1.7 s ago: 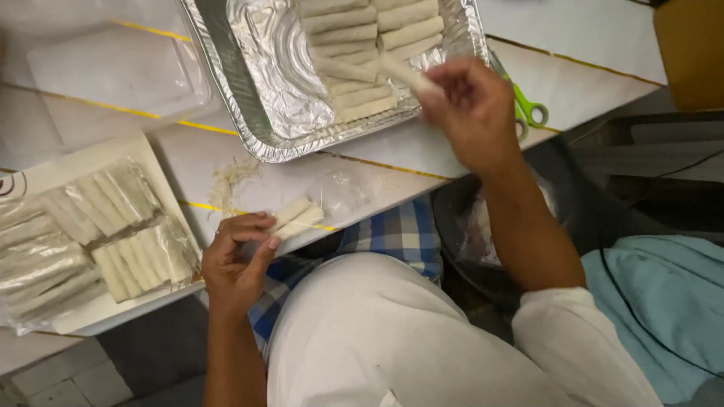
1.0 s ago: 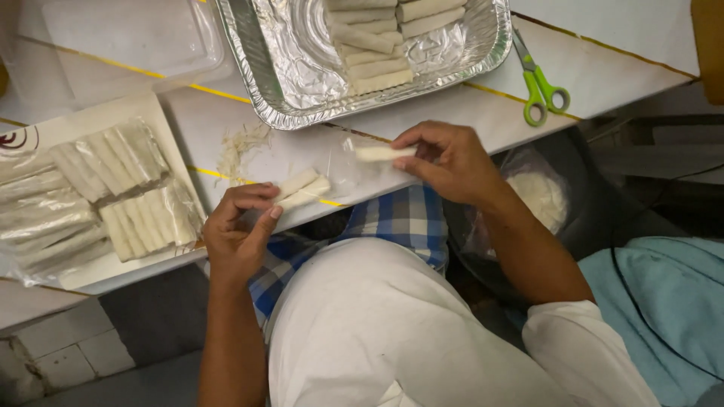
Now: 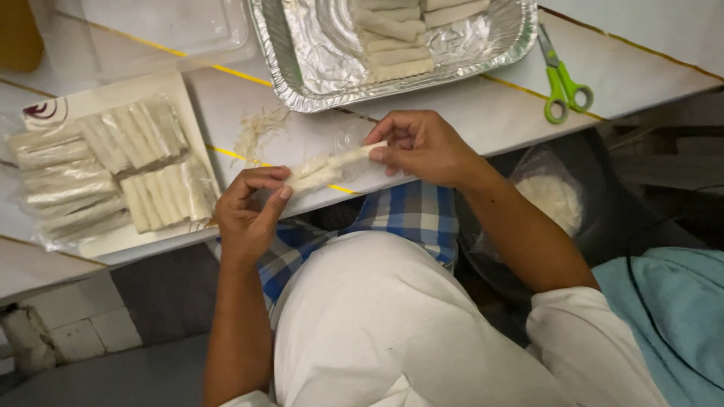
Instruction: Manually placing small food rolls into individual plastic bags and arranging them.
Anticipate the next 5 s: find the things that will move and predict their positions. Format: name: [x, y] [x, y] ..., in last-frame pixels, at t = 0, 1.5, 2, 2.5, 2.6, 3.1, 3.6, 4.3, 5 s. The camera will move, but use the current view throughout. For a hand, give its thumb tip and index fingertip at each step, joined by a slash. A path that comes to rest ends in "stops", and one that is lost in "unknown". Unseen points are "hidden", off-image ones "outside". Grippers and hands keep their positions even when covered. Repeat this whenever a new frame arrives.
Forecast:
small clear plastic bag of rolls: [319, 171] [361, 179] [375, 174] [382, 174] [386, 176] [394, 187] [328, 184] [305, 183] [303, 183]
white spring roll: [358, 154] hidden hidden hidden hidden hidden [317, 173] [296, 169] [295, 170]
left hand: [290, 186]/[283, 187] [368, 154]/[368, 153] [375, 167]/[376, 172] [385, 171]/[387, 175] [389, 172]/[389, 178] [403, 177]/[404, 186] [266, 158]/[276, 142] [253, 177]/[264, 160] [253, 176]/[258, 163]
right hand: [373, 159]/[371, 146] [370, 168]/[374, 163] [375, 172]/[373, 171] [371, 171]/[374, 169] [373, 173]/[379, 171] [342, 181]/[342, 168] [335, 191]/[334, 170] [324, 179]/[318, 162] [330, 169]/[323, 160]

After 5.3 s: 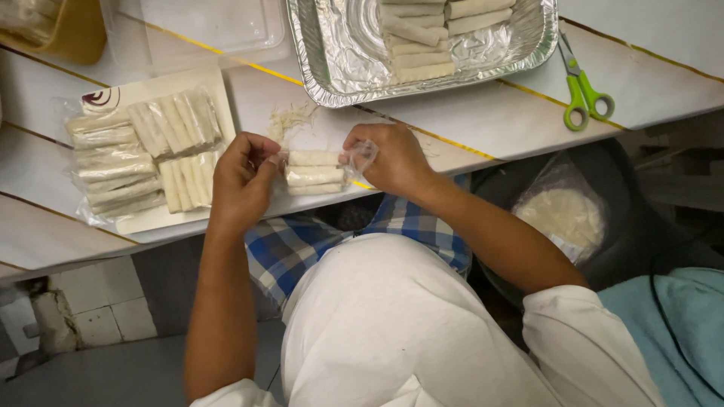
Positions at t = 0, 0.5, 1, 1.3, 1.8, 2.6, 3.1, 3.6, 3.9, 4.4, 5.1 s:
small clear plastic bag of rolls: [321, 172] [321, 171] [325, 169] [323, 168] [321, 165] [327, 163] [329, 161] [333, 160] [334, 162] [327, 164] [315, 164]
white spring roll: [313, 158] [315, 159] [320, 157] [317, 155] [318, 153] [323, 152] [323, 150] [327, 148] [327, 150] [319, 151] [307, 148]
white spring roll: [409, 31] [409, 31] [409, 31] [409, 31] [417, 45] [400, 153] [405, 156] [389, 178] [386, 169] [375, 167] [352, 166]
left hand: [274, 159]/[277, 150] [270, 161]/[270, 152] [272, 156]/[275, 151] [270, 156]/[273, 149] [278, 153]/[271, 142] [379, 172]/[366, 163] [359, 179]/[356, 178] [374, 172]/[360, 168] [383, 180]/[371, 170] [376, 176]/[377, 178] [374, 181]/[374, 181]
right hand: [351, 157]/[346, 150] [358, 148]/[352, 151] [446, 68]/[452, 50] [418, 44]/[434, 20] [433, 42]/[437, 34] [413, 157]/[414, 145] [422, 159]/[422, 147] [401, 181]/[401, 168] [404, 173]/[405, 162] [399, 172]/[398, 162] [375, 167]/[379, 156]

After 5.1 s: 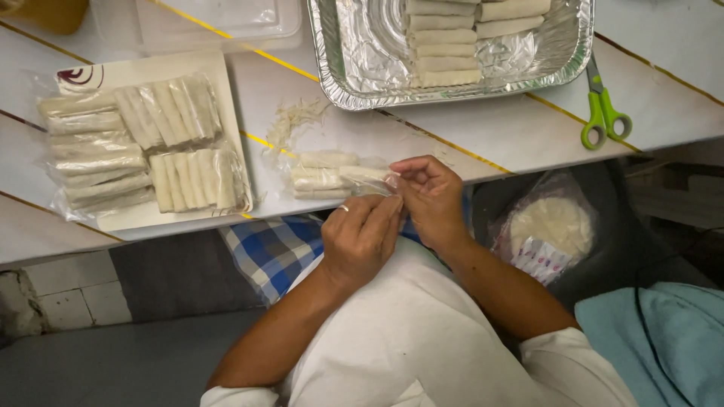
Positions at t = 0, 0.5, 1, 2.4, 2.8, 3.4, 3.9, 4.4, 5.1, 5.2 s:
small clear plastic bag of rolls: [334, 177] [334, 175] [335, 176] [384, 185] [386, 195] [362, 192] [352, 184] [363, 165] [321, 157] [318, 159]
left hand: [397, 200]/[398, 201] [393, 201]/[394, 198] [401, 208]/[401, 205] [385, 165]/[414, 144] [399, 180]/[409, 183] [418, 175]/[420, 174] [403, 156]/[405, 155] [387, 135]/[383, 138] [316, 150]/[310, 119] [316, 157]/[303, 108]
right hand: [391, 178]/[396, 167] [383, 182]/[377, 163] [377, 190]/[370, 166] [394, 189]/[394, 174] [399, 188]/[399, 178] [390, 195]/[397, 194] [371, 198]/[377, 175] [377, 162]/[382, 163] [328, 137]/[322, 141] [320, 145]/[312, 146]

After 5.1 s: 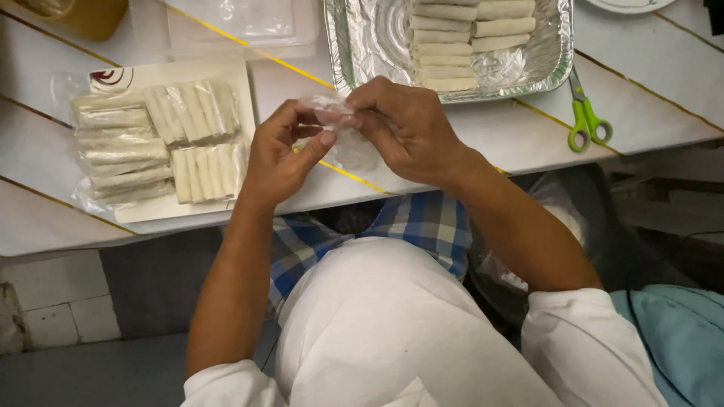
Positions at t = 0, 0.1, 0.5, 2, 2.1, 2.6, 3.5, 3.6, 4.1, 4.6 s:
small clear plastic bag of rolls: [345, 136] [342, 138] [346, 149] [378, 178] [380, 175] [373, 189] [381, 212] [387, 218] [356, 178] [360, 165]
left hand: [338, 133]/[333, 106] [338, 138]/[327, 96] [351, 169]/[334, 124] [378, 166]/[360, 166] [390, 186]/[358, 169] [397, 213]/[387, 180] [401, 231]/[397, 203] [378, 231]/[395, 188] [383, 180]/[365, 167] [383, 171]/[363, 150]
right hand: [355, 113]/[350, 117] [347, 122]/[340, 122] [359, 128]/[351, 126] [351, 140]/[367, 135] [346, 140]/[369, 135] [344, 149]/[332, 135] [339, 178]/[358, 181] [340, 177]/[361, 178] [329, 162]/[350, 165] [335, 144]/[350, 146]

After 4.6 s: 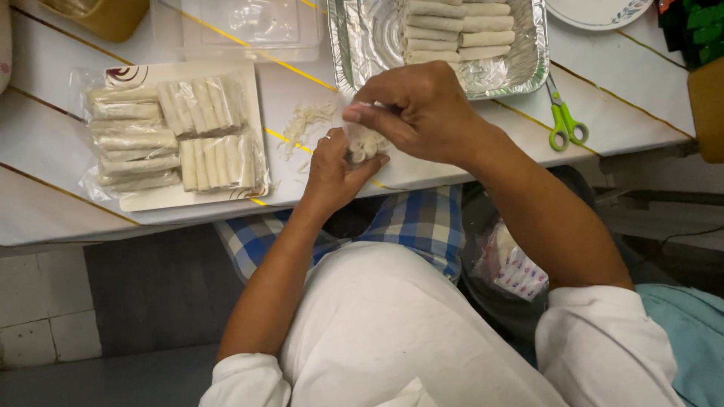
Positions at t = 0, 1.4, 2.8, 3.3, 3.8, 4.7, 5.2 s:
small clear plastic bag of rolls: [364, 142] [189, 192] [123, 94] [127, 98] [119, 99] stops
left hand: [383, 158]/[364, 138] [222, 218]/[197, 176] [118, 97]/[117, 74] [144, 105]/[129, 66] [204, 116]/[168, 65] [393, 159]/[361, 104] [348, 180]/[344, 180]
right hand: [345, 111]/[358, 117] [297, 185]/[298, 192] [377, 202]/[372, 202] [296, 237]/[280, 196] [456, 135]/[443, 106] [456, 222]/[465, 199] [464, 216]/[468, 198]

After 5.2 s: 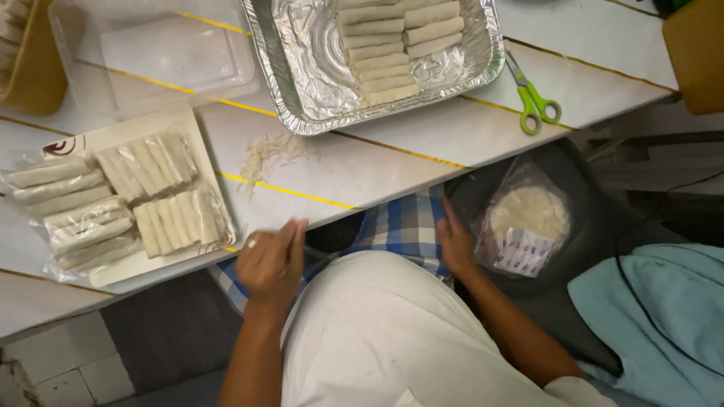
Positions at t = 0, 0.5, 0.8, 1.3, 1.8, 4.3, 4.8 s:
left hand: [305, 221]/[300, 222] [268, 271]/[233, 257] [242, 254]/[218, 247] [266, 258]/[217, 255] [246, 251]/[225, 241] unknown
right hand: [442, 219]/[444, 197] [442, 184]/[416, 197] [422, 186]/[438, 181] [406, 195]/[422, 173] [412, 236]/[408, 203] unknown

